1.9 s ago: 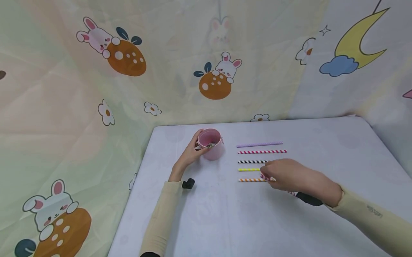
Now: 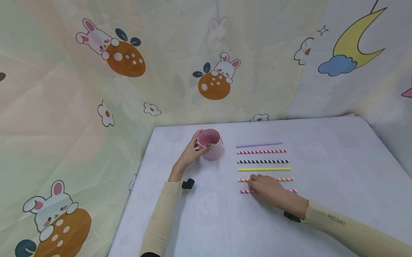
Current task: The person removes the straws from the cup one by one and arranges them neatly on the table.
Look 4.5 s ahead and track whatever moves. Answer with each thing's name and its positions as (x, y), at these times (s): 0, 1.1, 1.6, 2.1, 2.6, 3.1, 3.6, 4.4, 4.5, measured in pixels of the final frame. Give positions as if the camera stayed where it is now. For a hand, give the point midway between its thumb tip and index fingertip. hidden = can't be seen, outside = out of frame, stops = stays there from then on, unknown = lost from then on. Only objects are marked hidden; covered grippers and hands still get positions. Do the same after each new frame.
right hand: (255, 192) (254, 193) (251, 184) (245, 176) (233, 159) (218, 147) (214, 147) stops

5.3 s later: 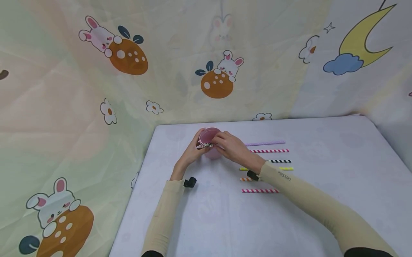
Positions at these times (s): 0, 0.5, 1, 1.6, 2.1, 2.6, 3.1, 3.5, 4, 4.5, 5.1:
black and white striped straw: hidden hidden (212, 143) (217, 136) (223, 129) (231, 123) (245, 120) (259, 120) (278, 121) (294, 128) (306, 136)
right hand: (214, 146) (213, 146) (213, 144) (220, 134) (226, 128) (236, 122) (252, 119) (265, 118) (284, 119) (296, 126) (301, 134)

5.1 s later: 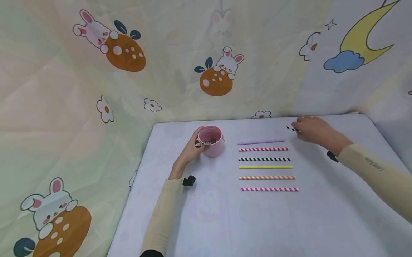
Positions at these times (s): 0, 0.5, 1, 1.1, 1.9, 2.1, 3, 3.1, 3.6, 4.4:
black and white striped straw: (306, 134) (311, 139) stops
right hand: (301, 132) (301, 137) (303, 141) (303, 141) (305, 141) (305, 140) (302, 134) (300, 133) (288, 127) (266, 124)

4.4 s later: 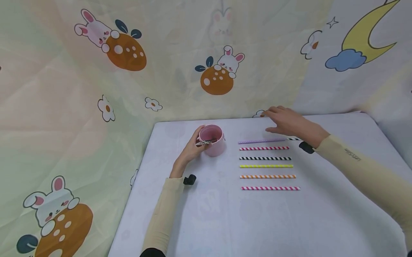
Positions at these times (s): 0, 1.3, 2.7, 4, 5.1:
dark patterned straw: hidden hidden (211, 140) (217, 129) (239, 117)
right hand: (267, 123) (216, 138) (213, 141) (221, 128) (243, 121)

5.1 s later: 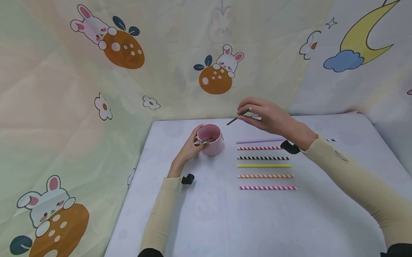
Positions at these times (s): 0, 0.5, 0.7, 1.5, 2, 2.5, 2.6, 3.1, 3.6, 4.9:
dark patterned straw: (238, 117) (257, 118) (264, 119) (283, 122) (299, 135) (313, 144) (313, 146) (317, 148) stops
right hand: (242, 120) (261, 121) (267, 120) (285, 125) (296, 135) (305, 144) (305, 145) (307, 149) stops

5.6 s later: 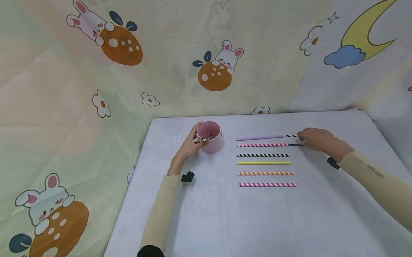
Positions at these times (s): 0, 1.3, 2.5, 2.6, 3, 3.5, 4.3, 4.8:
right hand: (306, 145) (295, 139) (263, 132) (259, 132) (241, 131) (227, 133) (210, 139) (207, 140)

